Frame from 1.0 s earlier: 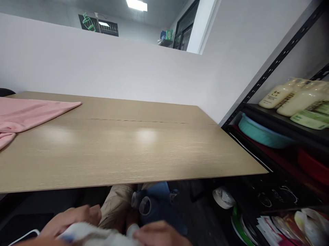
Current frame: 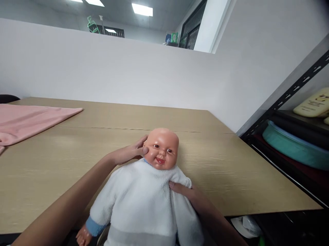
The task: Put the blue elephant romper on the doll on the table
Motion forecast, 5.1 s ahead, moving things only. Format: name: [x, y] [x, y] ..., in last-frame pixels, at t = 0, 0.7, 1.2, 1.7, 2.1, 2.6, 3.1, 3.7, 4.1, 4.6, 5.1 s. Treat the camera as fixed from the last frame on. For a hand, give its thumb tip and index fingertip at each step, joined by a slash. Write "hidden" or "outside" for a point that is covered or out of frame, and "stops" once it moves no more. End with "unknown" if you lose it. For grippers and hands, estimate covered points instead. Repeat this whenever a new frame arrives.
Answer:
baby doll in white outfit: [145, 208] [150, 162] [151, 158] [148, 146] [148, 142] [147, 138] stops
blue elephant romper: outside outside outside outside outside outside outside outside outside [161, 223] [151, 213]
left hand: [149, 148]/[156, 138] [149, 123]/[157, 128] [151, 122]/[155, 123] unknown
right hand: [169, 182]/[163, 178] [166, 141]/[162, 147] [168, 137]/[166, 136] [159, 129]/[157, 128] [159, 128]/[158, 128] [179, 155]/[177, 143] unknown

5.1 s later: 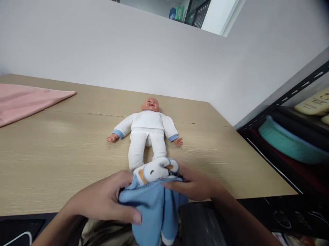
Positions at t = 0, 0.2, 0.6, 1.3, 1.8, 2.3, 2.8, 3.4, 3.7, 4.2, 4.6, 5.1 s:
blue elephant romper: [154, 200] [148, 199] [150, 190] [145, 190] [154, 196] [158, 203] [160, 207] [160, 209] [161, 210] [161, 210] [161, 211] [154, 212]
left hand: [143, 213]/[149, 194] [136, 184]/[146, 180] [122, 199]/[136, 185] [113, 155]/[126, 148] [99, 182]/[97, 171] outside/[91, 213] outside/[97, 220] outside/[103, 230] outside/[99, 236] outside/[102, 228] outside/[106, 231] [147, 222]/[148, 180]
right hand: [159, 186]/[148, 173] [162, 232]/[161, 211] [149, 177]/[141, 175] [155, 205]/[142, 188] [168, 224]/[148, 199] [168, 220]/[151, 186] [169, 223]/[153, 192] [169, 225]/[153, 197] [170, 228]/[153, 195] [170, 228]/[153, 196] [169, 229]/[154, 199] [154, 220]/[157, 212]

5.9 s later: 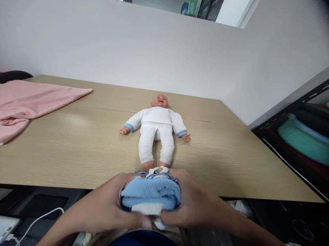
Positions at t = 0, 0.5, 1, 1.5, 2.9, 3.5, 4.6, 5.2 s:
blue elephant romper: [151, 193] [150, 185] [151, 180] [154, 173] [165, 163] [175, 159] [178, 167] [175, 174]
left hand: [150, 223]/[153, 195] [136, 180]/[136, 177] [139, 178]/[140, 160] [136, 165]/[145, 156] [157, 150]/[162, 144] [168, 155]/[169, 150] [165, 162]/[168, 154] [166, 167]/[168, 158]
right hand: [153, 223]/[145, 188] [157, 176]/[153, 167] [160, 180]/[154, 160] [165, 171]/[157, 160] [174, 169]/[172, 161] [183, 151]/[176, 143] [185, 171]/[183, 165] [181, 182]/[183, 172]

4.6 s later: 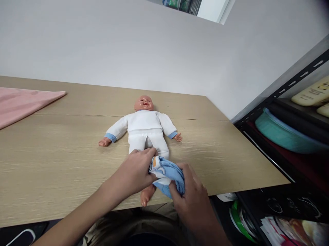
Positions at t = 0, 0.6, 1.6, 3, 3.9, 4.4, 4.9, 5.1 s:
blue elephant romper: [167, 176] [165, 181] [157, 173] [149, 161] [145, 149] [146, 142] stops
left hand: [154, 171]/[157, 161] [156, 175]/[157, 165] [144, 174]/[150, 171] [138, 166]/[136, 155] [134, 141]/[134, 135] [136, 134]/[134, 130] [129, 130]/[129, 132] [127, 131]/[128, 134]
right hand: [174, 179]/[172, 173] [171, 188]/[173, 178] [166, 177]/[166, 164] [169, 152]/[169, 147] [155, 138]/[155, 134] [158, 133]/[160, 133] [162, 131]/[161, 133] [163, 133]/[163, 137]

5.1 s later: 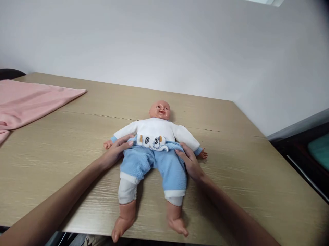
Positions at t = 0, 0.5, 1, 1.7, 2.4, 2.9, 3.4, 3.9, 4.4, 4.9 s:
blue elephant romper: [154, 157] [155, 152] [155, 150] [155, 149] [160, 151] [156, 151] [154, 150] [156, 152] stops
left hand: [136, 142]/[136, 143] [146, 131]/[144, 135] [143, 130]/[142, 131] [139, 130]/[143, 135] [139, 129]/[138, 132] [134, 130]/[134, 131] [138, 136]/[138, 137] [123, 132]/[124, 132] [124, 127]/[122, 128] [130, 124]/[129, 125]
right hand: [176, 149]/[176, 153] [167, 131]/[171, 134] [174, 136]/[174, 140] [176, 139]/[171, 138] [183, 136]/[184, 134] [132, 122]/[126, 119] [141, 118]/[124, 112] [144, 126]/[128, 124] [140, 127]/[141, 119] [137, 129]/[138, 128]

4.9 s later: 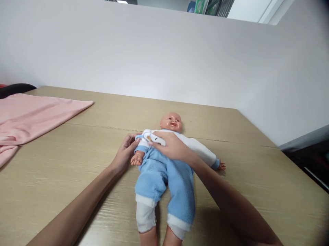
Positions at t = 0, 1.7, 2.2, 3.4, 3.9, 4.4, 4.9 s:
left hand: [140, 138]/[138, 138] [158, 133]/[162, 133] [153, 142]/[152, 136] [200, 151]/[199, 151] [197, 143]/[191, 142] [190, 135]/[189, 134] [186, 135]/[189, 135]
right hand: [148, 144]/[148, 142] [168, 135]/[179, 139] [191, 144]/[194, 149] [193, 152]/[200, 151] [203, 148]/[195, 150] [190, 137]/[186, 141] [189, 137]/[186, 136]

